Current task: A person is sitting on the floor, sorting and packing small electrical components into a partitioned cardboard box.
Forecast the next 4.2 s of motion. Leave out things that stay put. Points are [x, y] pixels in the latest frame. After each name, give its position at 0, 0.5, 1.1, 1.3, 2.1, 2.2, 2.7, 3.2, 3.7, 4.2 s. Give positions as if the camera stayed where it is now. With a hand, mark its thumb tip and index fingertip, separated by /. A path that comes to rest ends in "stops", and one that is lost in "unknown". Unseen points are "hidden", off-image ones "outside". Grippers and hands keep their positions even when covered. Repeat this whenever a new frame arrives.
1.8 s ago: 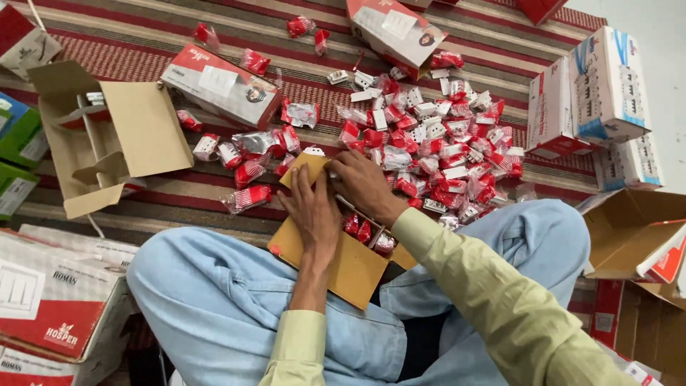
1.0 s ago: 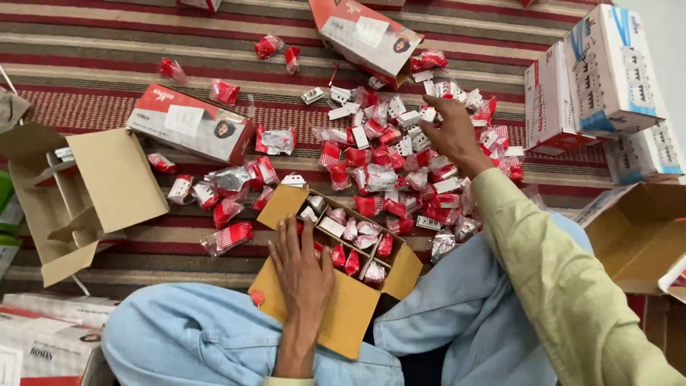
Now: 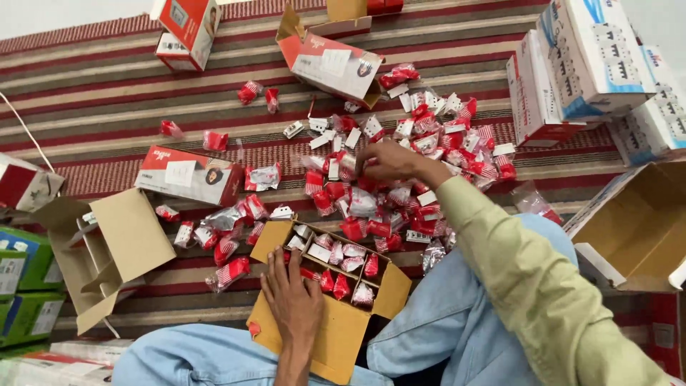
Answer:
right hand: [361, 173]/[355, 175] [411, 105]/[407, 62] [390, 119]/[385, 106] [396, 144]/[395, 139] [395, 181]/[377, 160] [398, 152]/[397, 137] [430, 138]/[420, 113] [457, 148]/[453, 130] [434, 119]/[426, 108] [421, 176]/[426, 174]

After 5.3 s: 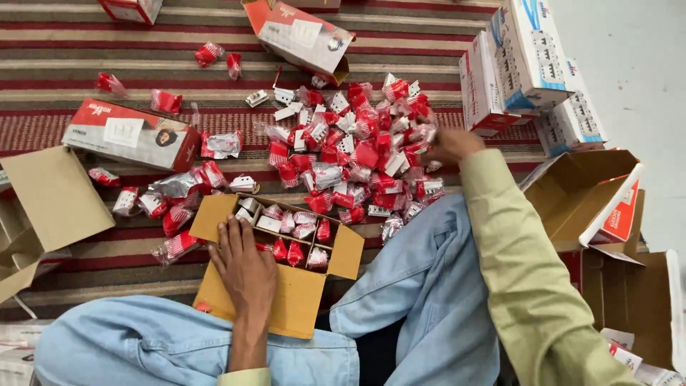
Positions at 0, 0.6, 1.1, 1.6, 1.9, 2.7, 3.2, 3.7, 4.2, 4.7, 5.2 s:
red-and-clear plastic wrapper: hidden hidden hidden hidden hidden hidden hidden hidden hidden [478, 176] [459, 167]
small switch in red wrapper: hidden hidden hidden hidden hidden hidden [408, 128] [460, 99] hidden hidden hidden
right hand: [416, 167]/[437, 157] [404, 162]/[408, 136] [414, 189]/[420, 183] [417, 146]/[431, 140] [404, 226]/[418, 204] [389, 152]/[388, 134] [397, 141]/[404, 97] [477, 80]/[467, 91] [444, 166]/[451, 153] [457, 125]/[466, 125] [466, 147]/[467, 144]

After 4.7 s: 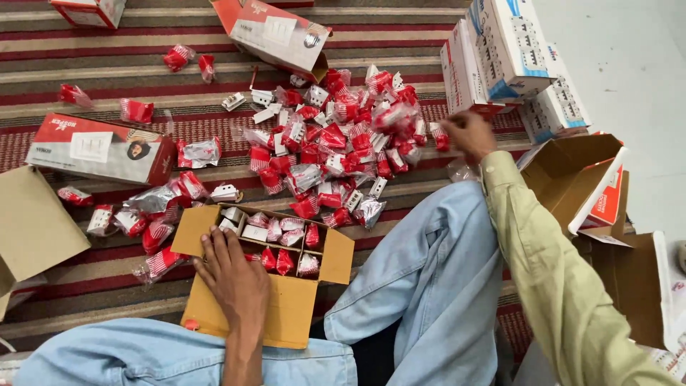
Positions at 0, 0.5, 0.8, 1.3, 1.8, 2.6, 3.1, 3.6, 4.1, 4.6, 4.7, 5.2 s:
partitioned cardboard box with red-and-white printed lid: [262, 271] [262, 273] [264, 272] [276, 268] [264, 272] [265, 267] [255, 272] [275, 274] [267, 278] [276, 245] stops
closed red-and-white switch box: [100, 150] [100, 150] [100, 150] [100, 150] [100, 150] [90, 144] [143, 116] stops
red-and-clear plastic wrapper: [463, 172] [443, 162] [408, 120] [448, 127] [452, 133] stops
left hand: [249, 264]/[228, 231] [250, 265]/[226, 231] [252, 265]/[229, 230] [261, 263]/[237, 235] [256, 261]/[241, 238] [276, 250]/[249, 236] [225, 266]/[200, 238] [232, 262]/[248, 252] [196, 284]/[224, 253] [234, 223]/[236, 204] [242, 216]/[242, 201] [241, 214]/[246, 199]
right hand: [439, 121]/[448, 120] [449, 141]/[450, 139] [438, 117]/[438, 113] [468, 97]/[468, 67] [194, 191]/[161, 159] [107, 195]/[103, 131] [186, 146]/[195, 112] [329, 248]/[328, 223] [331, 295]/[295, 250] [312, 237]/[310, 221] [311, 237]/[309, 220] [308, 220]/[311, 216]

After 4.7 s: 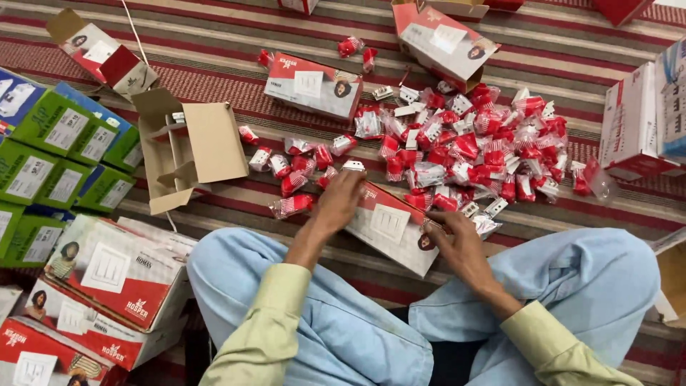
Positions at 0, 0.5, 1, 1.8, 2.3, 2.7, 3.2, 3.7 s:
partitioned cardboard box with red-and-white printed lid: [388, 225] [389, 222] [389, 225] [394, 248] [392, 246] stops
left hand: [365, 191]/[368, 179] [365, 189]/[374, 177] [376, 190]/[375, 184] [388, 217]/[389, 216] [383, 218]/[383, 219] [349, 221]/[343, 222] [357, 216]/[350, 208] [356, 218]/[354, 205]
right hand: [425, 228]/[425, 212] [425, 212]/[426, 211] [413, 212]/[416, 208] [401, 221]/[399, 220] [419, 210]/[425, 198] [396, 221]/[401, 207] [391, 223]/[397, 217] [393, 222]/[397, 217]

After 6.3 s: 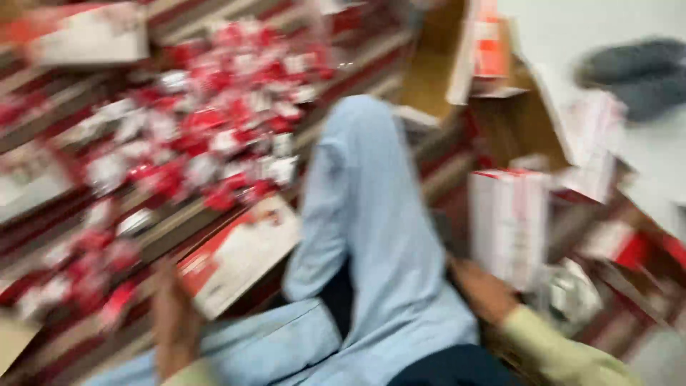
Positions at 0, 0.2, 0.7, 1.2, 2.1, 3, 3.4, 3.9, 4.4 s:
partitioned cardboard box with red-and-white printed lid: [236, 253] [244, 253] [234, 262] [240, 252] [206, 247] [208, 263] [209, 272] [209, 265] [167, 256]
dark gray cloth: hidden [473, 272] [430, 280] [338, 297] [197, 291] [204, 259] [206, 199] [247, 177] [220, 274]
left hand: [170, 263]/[183, 257] [175, 263]/[187, 256] [152, 271]/[182, 263] [171, 255]/[196, 251] [160, 282]/[184, 292] [115, 328]/[150, 288] [216, 296]/[151, 291] [224, 305]/[178, 269] [154, 311]/[153, 297]
right hand: [456, 291]/[442, 260] [482, 307]/[479, 293] unknown

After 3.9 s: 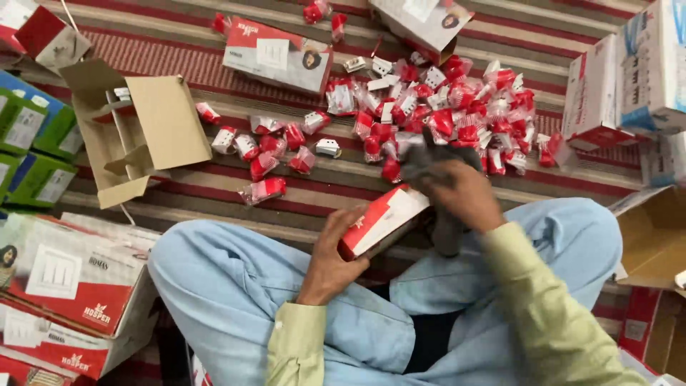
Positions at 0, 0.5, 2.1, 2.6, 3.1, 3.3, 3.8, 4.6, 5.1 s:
partitioned cardboard box with red-and-white printed lid: [386, 221] [356, 188] [389, 203] [356, 202] [360, 207] [358, 208] [111, 269] outside [6, 343]
dark gray cloth: [442, 182] [387, 234] [362, 245] [471, 267] hidden hidden hidden hidden hidden
left hand: [366, 257]/[367, 205] [321, 217]/[317, 205] [367, 208]/[348, 189] [364, 202]/[336, 192] [348, 198]/[344, 190] [334, 199]/[351, 189] [309, 202]/[330, 198] [327, 211]/[331, 208] [360, 223]/[351, 216]
right hand: [424, 183]/[429, 170] [373, 235]/[394, 216] [340, 238]/[324, 230] [506, 253]/[485, 235] [574, 345]/[558, 290] [424, 284]/[427, 222] [176, 316]/[206, 227] [111, 346]/[104, 321] [214, 354]/[199, 349]

